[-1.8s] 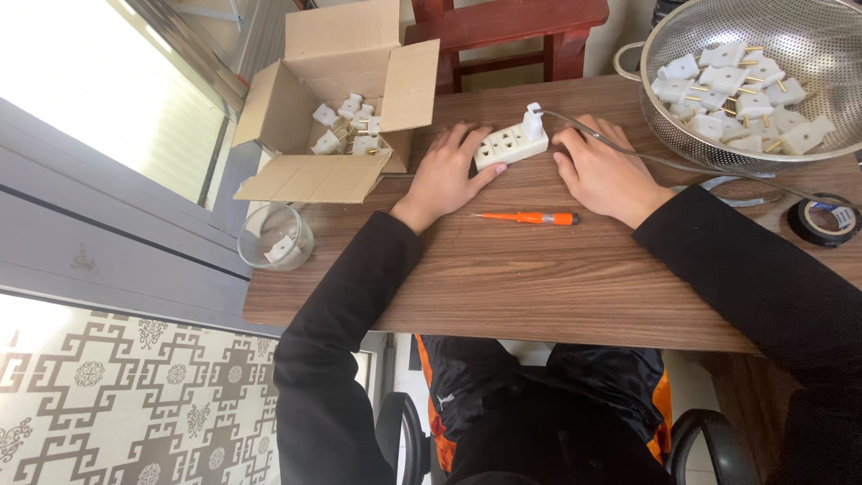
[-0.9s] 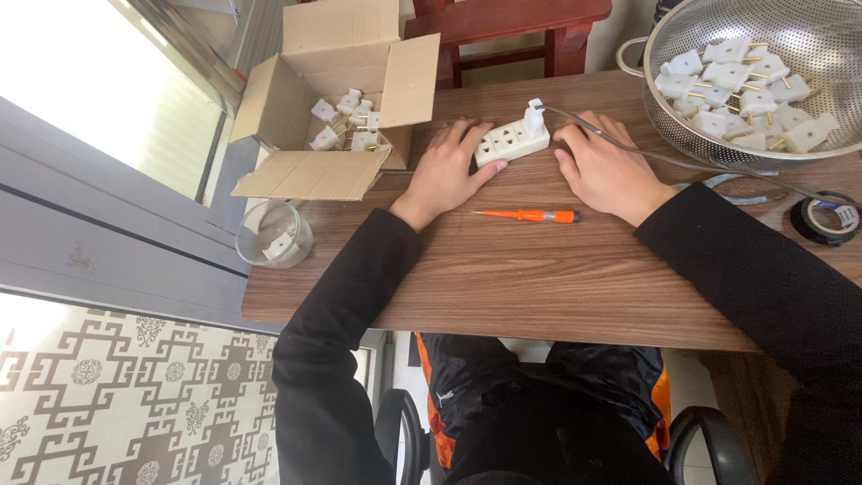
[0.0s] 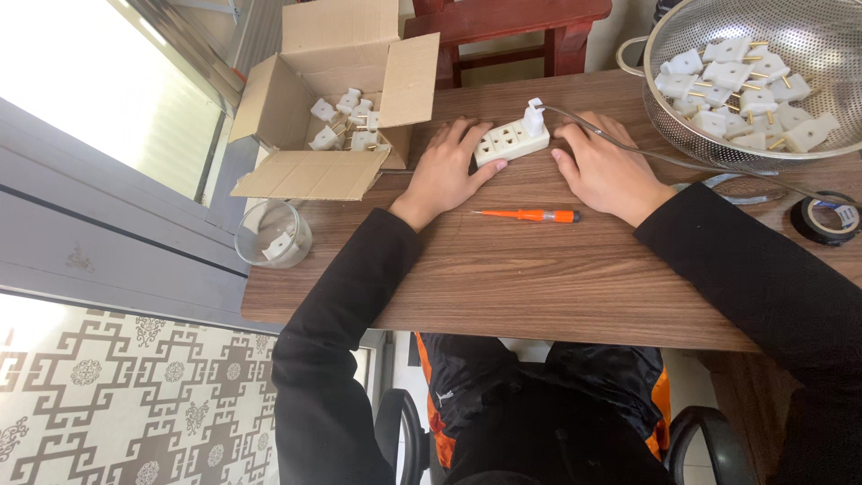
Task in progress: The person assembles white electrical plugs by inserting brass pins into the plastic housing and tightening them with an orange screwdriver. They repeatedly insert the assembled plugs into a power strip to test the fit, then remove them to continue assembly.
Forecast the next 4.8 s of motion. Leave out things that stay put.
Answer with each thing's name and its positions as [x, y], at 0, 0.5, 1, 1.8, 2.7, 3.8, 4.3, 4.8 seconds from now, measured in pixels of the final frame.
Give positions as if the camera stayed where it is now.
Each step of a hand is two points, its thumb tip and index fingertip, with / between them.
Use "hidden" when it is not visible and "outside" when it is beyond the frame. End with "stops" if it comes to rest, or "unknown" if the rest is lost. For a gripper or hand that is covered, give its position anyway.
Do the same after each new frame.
white plug housing: [535, 117] [535, 117] [535, 117] [535, 117] [535, 117] [551, 119] [538, 139] [516, 140]
cream power strip: [512, 141] [512, 141] [512, 141] [512, 141] [509, 142] [496, 125] [478, 134] [478, 134]
grey-brown electrical cord: [633, 150] [633, 150] [633, 150] [633, 150] [624, 150] [633, 130] [624, 142] [592, 160]
left hand: [501, 164]/[490, 125] [500, 165]/[490, 126] [500, 166]/[490, 126] [501, 166]/[489, 120] [502, 159]/[493, 130] [500, 142]/[479, 99] [534, 145]/[534, 128] [518, 156]/[518, 124]
right hand: [558, 154]/[559, 136] [560, 153]/[566, 152] [555, 152]/[571, 157] [560, 150]/[571, 154] [535, 118]/[528, 113] [560, 112]/[547, 104] [545, 138]/[530, 131] [557, 227]/[559, 211]

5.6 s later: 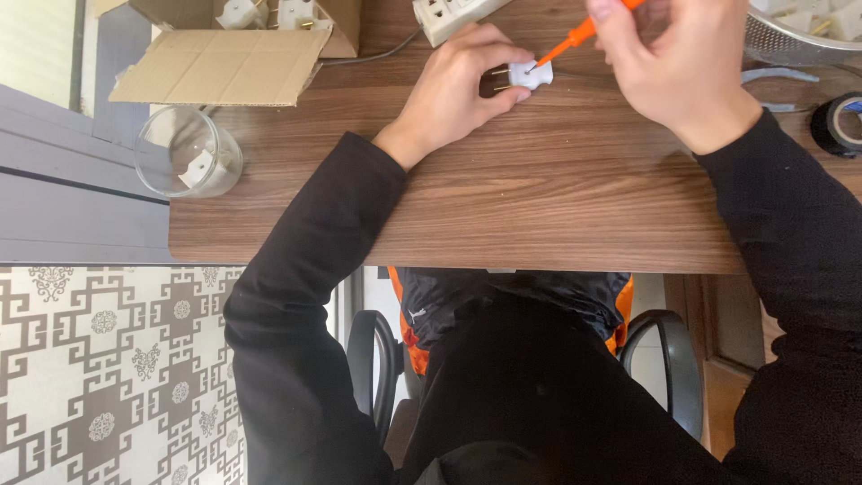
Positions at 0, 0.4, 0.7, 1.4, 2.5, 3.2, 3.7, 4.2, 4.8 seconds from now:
white plug housing: [529, 74] [530, 77] [530, 75] outside outside outside outside stops
orange screwdriver: [582, 34] [571, 32] [581, 32] outside [580, 11] [575, 12] [568, 19] [573, 12] [566, 20]
grey-brown electrical cord: [593, 82] [594, 83] [594, 81] [599, 25] [555, 78] [551, 75] [550, 87] [552, 88] [553, 79]
left hand: [527, 93]/[532, 58] [525, 96]/[531, 59] [522, 94]/[535, 58] outside outside [476, 5]/outside [486, 11]/outside [489, 13]/outside [484, 9]/outside
right hand: outside/[612, 11] [591, 2]/[599, 26] [585, 18]/[594, 13] outside [592, 9]/outside [590, 23]/outside [576, 29]/[590, 20] [581, 8]/outside [582, 28]/[585, 22]

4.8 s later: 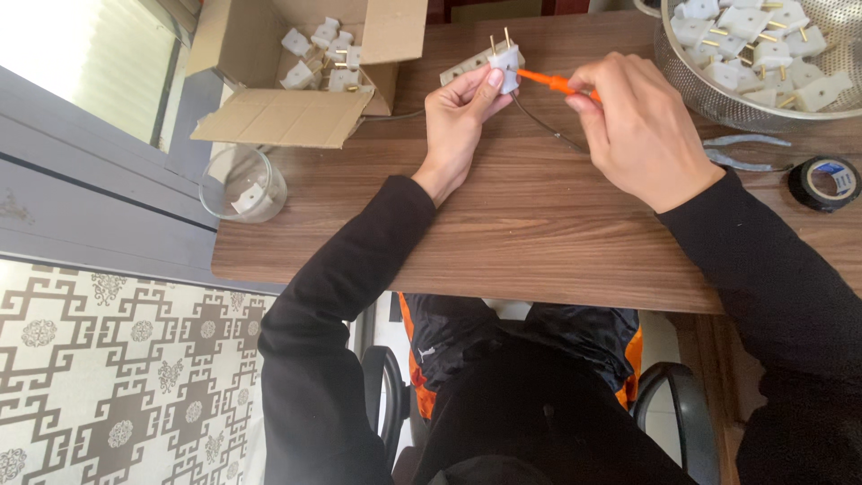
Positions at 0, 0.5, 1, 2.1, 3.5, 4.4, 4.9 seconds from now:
white plug housing: [505, 69] [507, 69] [510, 70] [516, 78] [516, 78] [518, 89] [521, 115]
orange screwdriver: [566, 88] [575, 74] [576, 81] [575, 86] [579, 87] [580, 88] [590, 77]
grey-brown electrical cord: [558, 135] [562, 135] [562, 135] [565, 142] [567, 143] [568, 151] [579, 168]
left hand: [499, 79]/[502, 63] [501, 80]/[504, 61] [502, 79]/[507, 65] [508, 85]/[512, 70] [509, 85]/[516, 71] [516, 93]/[511, 81] [519, 115]/[520, 100]
right hand: [579, 94]/[582, 90] [600, 74]/[598, 75] [602, 73]/[603, 63] [596, 75]/[599, 76] [603, 78]/[602, 72] [601, 80]/[598, 85] [609, 73]/[609, 76]

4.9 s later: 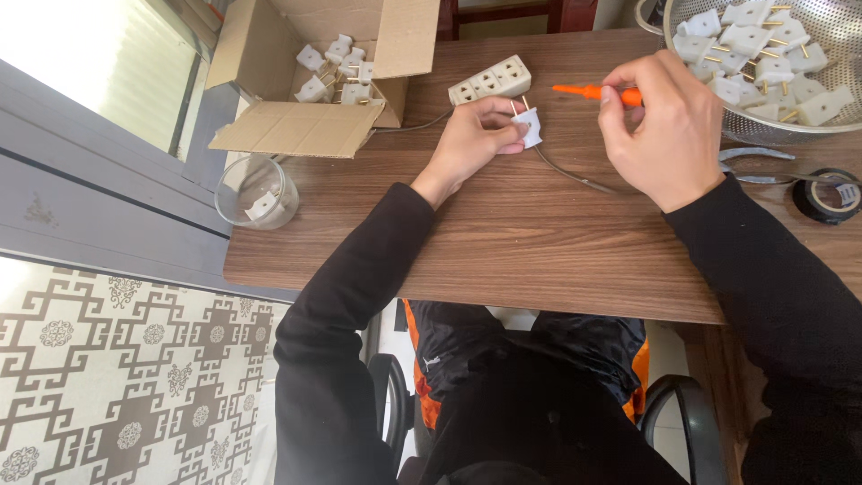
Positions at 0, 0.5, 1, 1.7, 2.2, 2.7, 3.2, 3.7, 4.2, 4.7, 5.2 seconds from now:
white plug housing: [528, 128] [527, 132] [534, 138] [541, 134] [546, 130] [544, 137] [552, 133] [567, 125] [565, 125] stops
orange screwdriver: [595, 93] [593, 88] [569, 100] [566, 99] [551, 100] [556, 112] [561, 108] [570, 102] [566, 106] [564, 105] [575, 107]
grey-brown electrical cord: [585, 181] [587, 184] [599, 183] [582, 160] [575, 155] [734, 185] [738, 184] [582, 158] [576, 153] [577, 153] [730, 185]
left hand: [526, 128]/[527, 114] [525, 138]/[526, 94] [523, 147]/[519, 130] [519, 135]/[519, 131] [533, 140]/[543, 115] [537, 146]/[541, 121] [535, 149]/[537, 126] [537, 143]/[551, 131] [528, 140]/[538, 139] [528, 139]/[535, 140] [537, 131]/[538, 125]
right hand: [614, 89]/[614, 92] [613, 87]/[605, 79] [583, 103]/[577, 90] [582, 105]/[576, 98] [590, 121]/[549, 92] [558, 133]/[550, 93] [568, 125]/[557, 91] [582, 115]/[565, 90] [575, 118]/[562, 93] [575, 115]/[559, 93] [567, 115]/[557, 94]

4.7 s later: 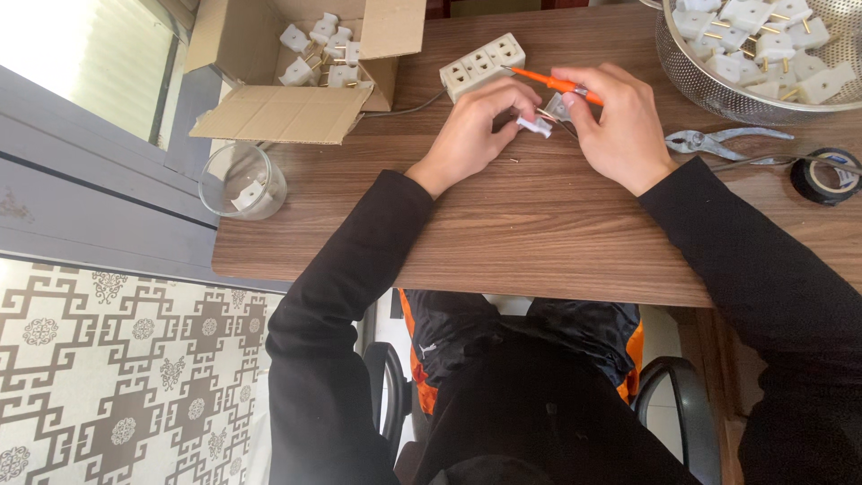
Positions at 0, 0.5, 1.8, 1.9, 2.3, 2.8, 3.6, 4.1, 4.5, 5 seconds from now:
white plug cover half: [533, 127] [532, 111] hidden hidden hidden hidden hidden [492, 94] stops
orange screwdriver: [559, 85] [570, 87] [567, 74] [562, 80] [580, 60] [584, 90] [591, 82] [595, 80] [606, 70] [600, 83]
grey-brown electrical cord: [572, 136] [728, 167] [729, 167] [729, 168] [596, 148] [597, 154] [603, 156] [608, 160] [616, 161] [599, 151]
left hand: [522, 122]/[529, 123] [531, 114]/[532, 107] [539, 95]/[542, 121] [542, 108]/[545, 116] [533, 125]/[535, 117] [533, 125]/[535, 126] [530, 121]/[536, 102] [546, 131]/[543, 124] [536, 127]/[532, 131] [538, 121]/[529, 88]
right hand: [570, 95]/[554, 73] [562, 96]/[552, 74] [574, 87]/[564, 65] [571, 93]/[558, 68] [586, 73]/[602, 55] [578, 84]/[590, 78] [590, 73]/[603, 68] [596, 67]/[606, 66] [612, 54]/[622, 56] [597, 70]/[611, 75]

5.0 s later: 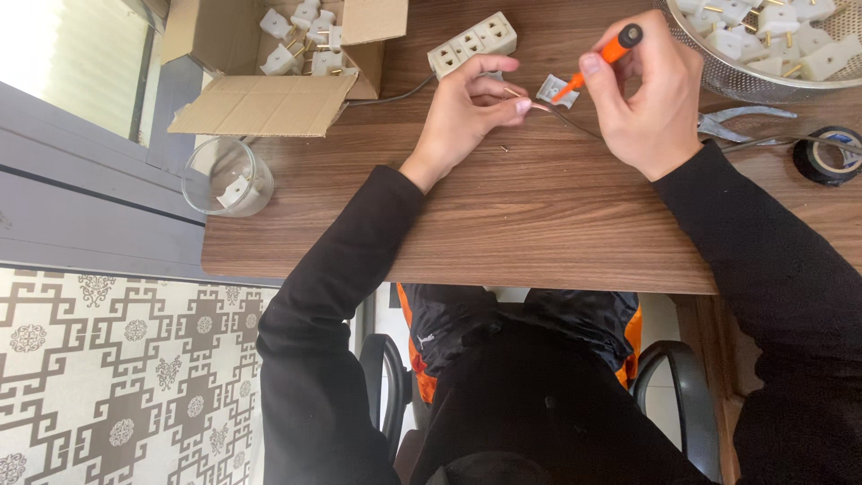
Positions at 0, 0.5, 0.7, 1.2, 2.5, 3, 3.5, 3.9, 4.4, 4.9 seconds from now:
orange screwdriver: [594, 63] [593, 62] [595, 56] [586, 68] [570, 72] [559, 81] [560, 72] [560, 76] [655, 29] hidden
grey-brown electrical cord: [594, 135] [596, 137] [602, 141] [599, 147] [621, 158] [621, 158] [618, 157] [617, 158] [620, 158] [548, 118]
left hand: [530, 105]/[520, 70] [529, 109]/[526, 71] [527, 114]/[523, 72] [525, 118]/[535, 84] [522, 121]/[531, 111] [523, 121]/[531, 109] [522, 121]/[530, 111] [524, 122]/[529, 111] [521, 117]/[532, 107] [527, 111]/[538, 85]
right hand: [590, 49]/[605, 54] [590, 44]/[604, 50] [597, 33]/[613, 40] [581, 51]/[598, 58] [577, 39]/[586, 46] [565, 43]/[569, 41] [568, 60]/[571, 38] [549, 53]/[574, 39] [644, 52]/[627, 36] [548, 117]/[553, 119]

